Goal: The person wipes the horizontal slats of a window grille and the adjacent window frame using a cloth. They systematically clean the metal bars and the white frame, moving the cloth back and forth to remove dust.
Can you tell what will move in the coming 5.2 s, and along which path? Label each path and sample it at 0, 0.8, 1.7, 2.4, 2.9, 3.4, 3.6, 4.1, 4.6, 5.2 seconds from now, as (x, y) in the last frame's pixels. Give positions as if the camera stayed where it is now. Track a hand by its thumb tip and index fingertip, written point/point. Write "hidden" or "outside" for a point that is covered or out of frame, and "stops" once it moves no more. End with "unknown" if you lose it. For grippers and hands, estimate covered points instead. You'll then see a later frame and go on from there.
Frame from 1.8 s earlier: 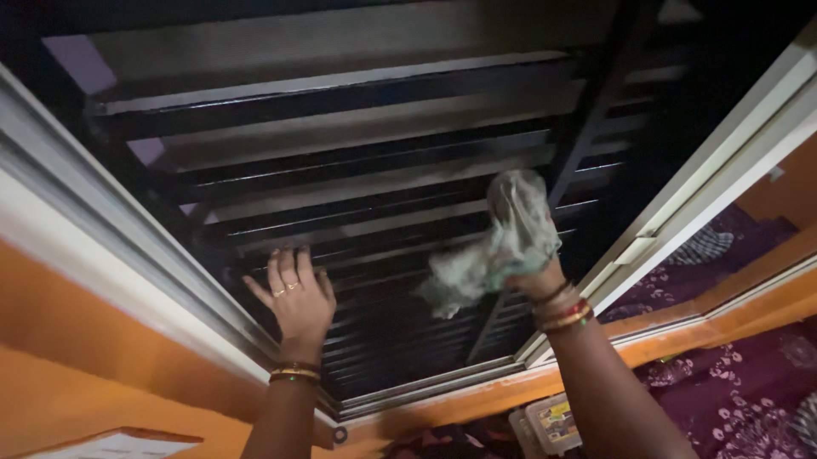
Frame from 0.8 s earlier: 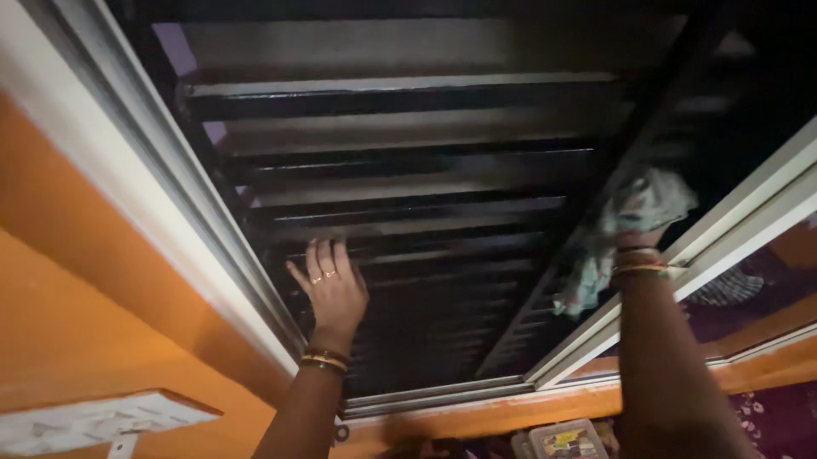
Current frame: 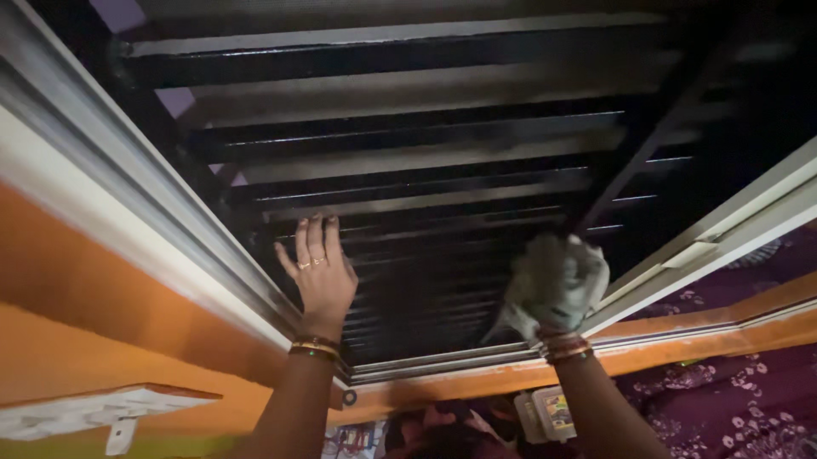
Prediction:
pale green patterned cloth: (557, 283) (385, 267) (355, 303) (475, 273) (371, 293) (449, 284) (475, 278) (478, 278) (477, 275) (669, 121)
left hand: (338, 256)/(331, 220) (352, 256)/(336, 218) (351, 257)/(338, 219) (355, 253)/(329, 222) (342, 257)/(327, 224) (337, 252)/(327, 219) (337, 252)/(330, 219) (342, 254)/(329, 220) (340, 251)/(323, 216) (337, 257)/(326, 221)
right hand: (518, 282)/(536, 251) (313, 285)/(310, 256) (356, 297)/(357, 268) (472, 279)/(483, 255) (303, 312)/(295, 269) (460, 277)/(476, 259) (486, 257)/(498, 259) (484, 249)/(495, 249) (479, 295)/(483, 267) (716, 73)/(740, 69)

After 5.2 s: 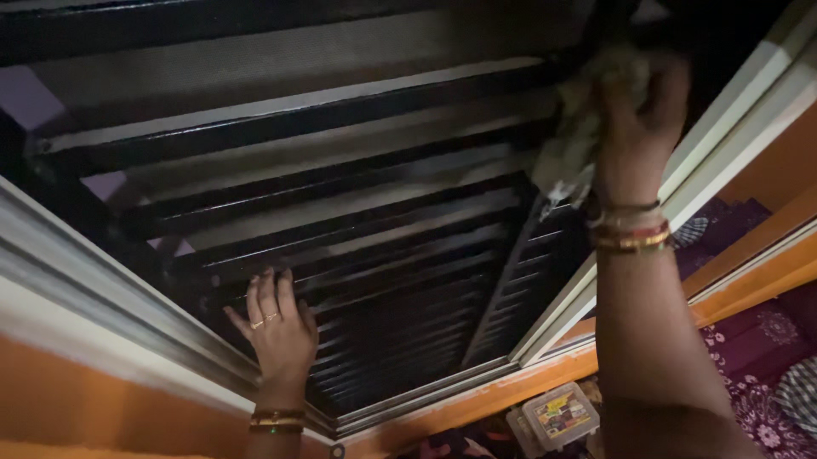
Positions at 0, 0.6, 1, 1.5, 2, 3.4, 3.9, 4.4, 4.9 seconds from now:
pale green patterned cloth: (585, 121) (537, 224) (557, 176) (489, 196) (421, 226) (128, 178) (467, 165) (271, 188) (108, 226)
left hand: (301, 305)/(283, 271) (302, 301)/(284, 273) (304, 302)/(284, 271) (301, 303)/(285, 270) (304, 312)/(285, 281) (303, 311)/(284, 287) (298, 316)/(280, 282) (303, 317)/(276, 281) (303, 320)/(278, 289)
right hand: (614, 73)/(634, 67) (520, 217)/(548, 212) (569, 173)/(581, 159) (515, 181)/(525, 151) (456, 213)/(462, 181) (153, 207)/(77, 170) (496, 142)/(477, 110) (246, 196)/(218, 184) (128, 261)/(98, 237)

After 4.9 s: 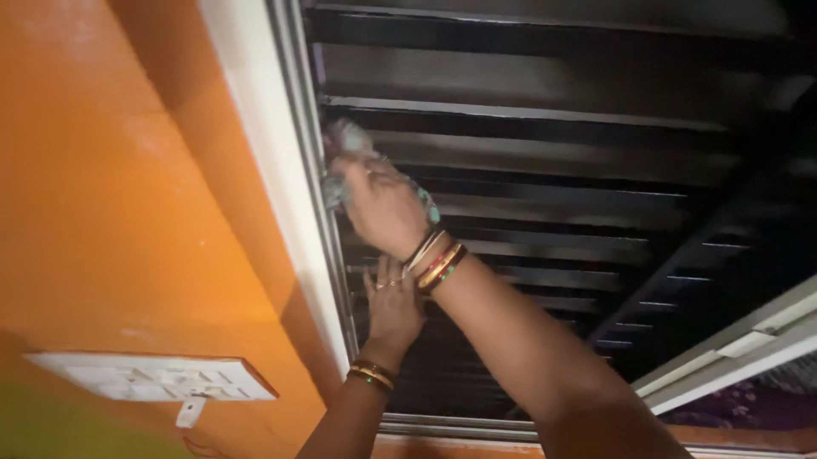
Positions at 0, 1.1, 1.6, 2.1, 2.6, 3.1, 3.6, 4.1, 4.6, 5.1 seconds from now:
pale green patterned cloth: (351, 159) (310, 167) (328, 248) (350, 54) (334, 294) (268, 156) (343, 327) (339, 212) (330, 256) (389, 359)
left hand: (416, 295)/(408, 262) (307, 292)/(269, 268) (285, 277)/(286, 259) (271, 281)/(278, 269) (296, 304)/(294, 279) (306, 340)/(278, 305) (307, 341)/(284, 305) (303, 309)/(299, 292) stops
right hand: (349, 188)/(342, 164) (308, 157)/(321, 123) (336, 240)/(340, 225) outside (308, 328)/(305, 311) (300, 166)/(295, 113) (330, 345)/(339, 319) (354, 222)/(354, 201) (313, 278)/(326, 242) (378, 352)/(375, 326)

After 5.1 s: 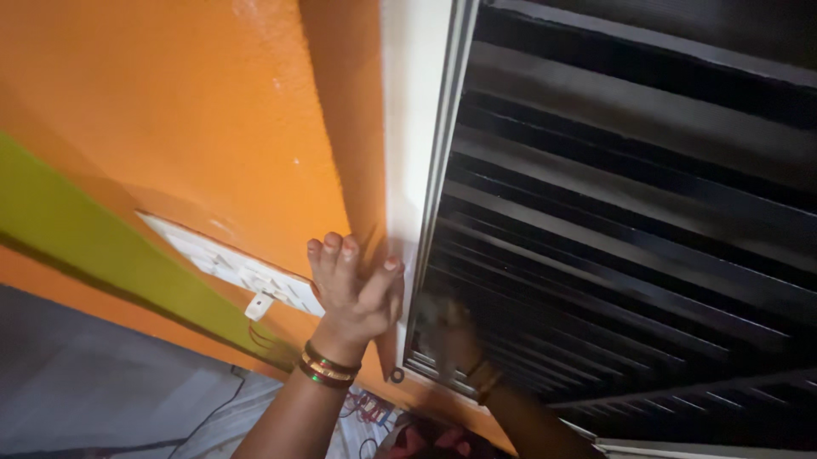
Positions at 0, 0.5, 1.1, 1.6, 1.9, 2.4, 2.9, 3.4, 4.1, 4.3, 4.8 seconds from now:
pale green patterned cloth: (438, 329) (458, 206) (618, 290) (735, 253) (541, 207) (461, 198) (622, 185) (497, 166) outside (809, 322) (685, 337)
left hand: (388, 266)/(394, 256) (385, 262)/(393, 253) (365, 255)/(387, 246) (374, 257)/(386, 244) (377, 256)/(387, 245) (376, 260)/(389, 253) (373, 265)/(390, 252) (390, 259)/(389, 255) (366, 251)/(374, 260) (367, 251)/(376, 256) (367, 250)/(377, 248)
right hand: (429, 318)/(434, 291) (447, 233)/(447, 201) (624, 302)/(643, 281) (734, 262)/(756, 262) (541, 212)/(574, 185) (480, 214)/(473, 185) (606, 216)/(632, 170) (517, 165)/(522, 124) outside (803, 342)/outside (695, 335)/(736, 303)

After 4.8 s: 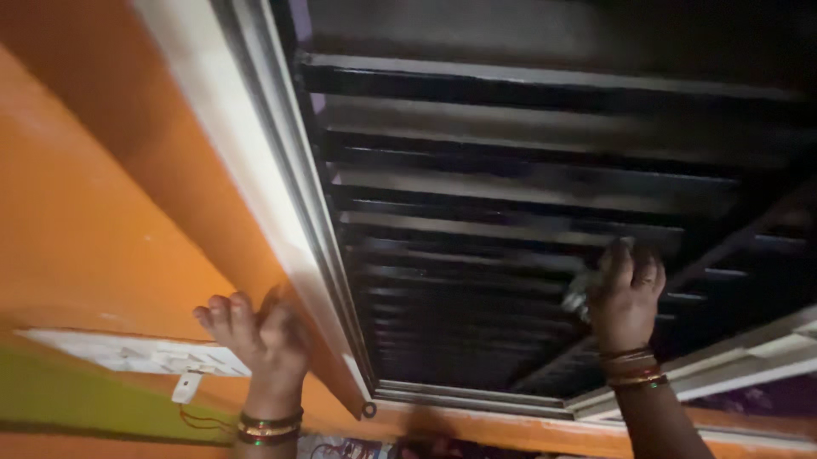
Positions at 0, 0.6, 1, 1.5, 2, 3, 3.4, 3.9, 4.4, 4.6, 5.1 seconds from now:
pale green patterned cloth: (590, 283) (378, 257) (371, 293) (434, 296) (590, 280) (544, 329) (431, 302) (393, 304) (403, 307) (427, 313) (487, 328)
left hand: (276, 302)/(278, 299) (282, 303)/(291, 283) (286, 300)/(291, 291) (290, 305)/(282, 298) (269, 294)/(265, 296) (275, 290)/(270, 290) (278, 297)/(275, 291) stops
right hand: (599, 279)/(616, 241) (380, 263)/(372, 247) (367, 292)/(358, 277) (445, 287)/(433, 263) (594, 295)/(602, 280) (553, 304)/(562, 296) (429, 296)/(424, 281) (369, 313)/(362, 308) (362, 300)/(360, 300) (365, 302)/(365, 305) (502, 316)/(502, 312)

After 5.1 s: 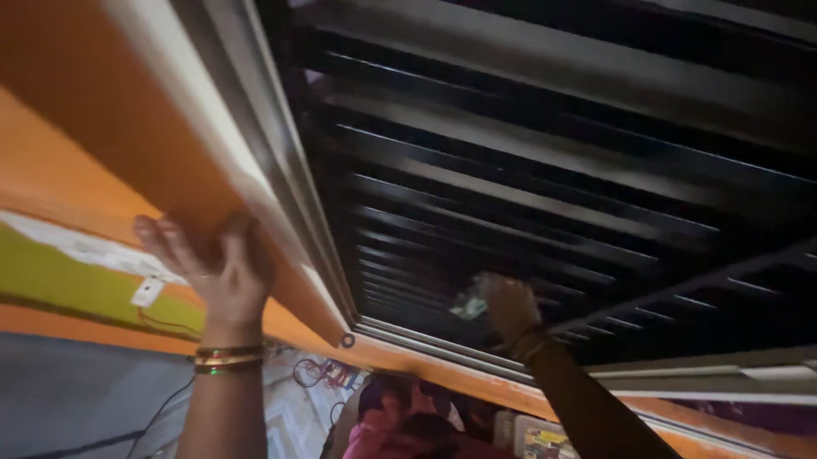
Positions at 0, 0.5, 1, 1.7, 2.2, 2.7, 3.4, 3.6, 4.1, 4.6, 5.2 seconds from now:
pale green patterned cloth: (472, 300) (526, 312) (522, 312) (604, 310) (630, 322) (664, 316) (659, 318) (644, 289) (631, 296) (573, 307) (590, 319)
left hand: (249, 231)/(247, 224) (235, 223)/(233, 219) (236, 226)/(231, 217) (453, 274)/(473, 248) (457, 281)/(477, 252) (497, 295)/(523, 256) (489, 304)/(522, 255) (496, 302)/(520, 253) (489, 295)/(513, 249) stops
right hand: (490, 290)/(491, 286) (527, 298)/(532, 290) (529, 309)/(537, 282) (612, 313)/(631, 294) (628, 320)/(643, 299) (663, 317)/(688, 299) (681, 293)/(727, 285) (648, 290)/(665, 267) (625, 305)/(652, 282) (567, 314)/(589, 296) (588, 310)/(599, 297)

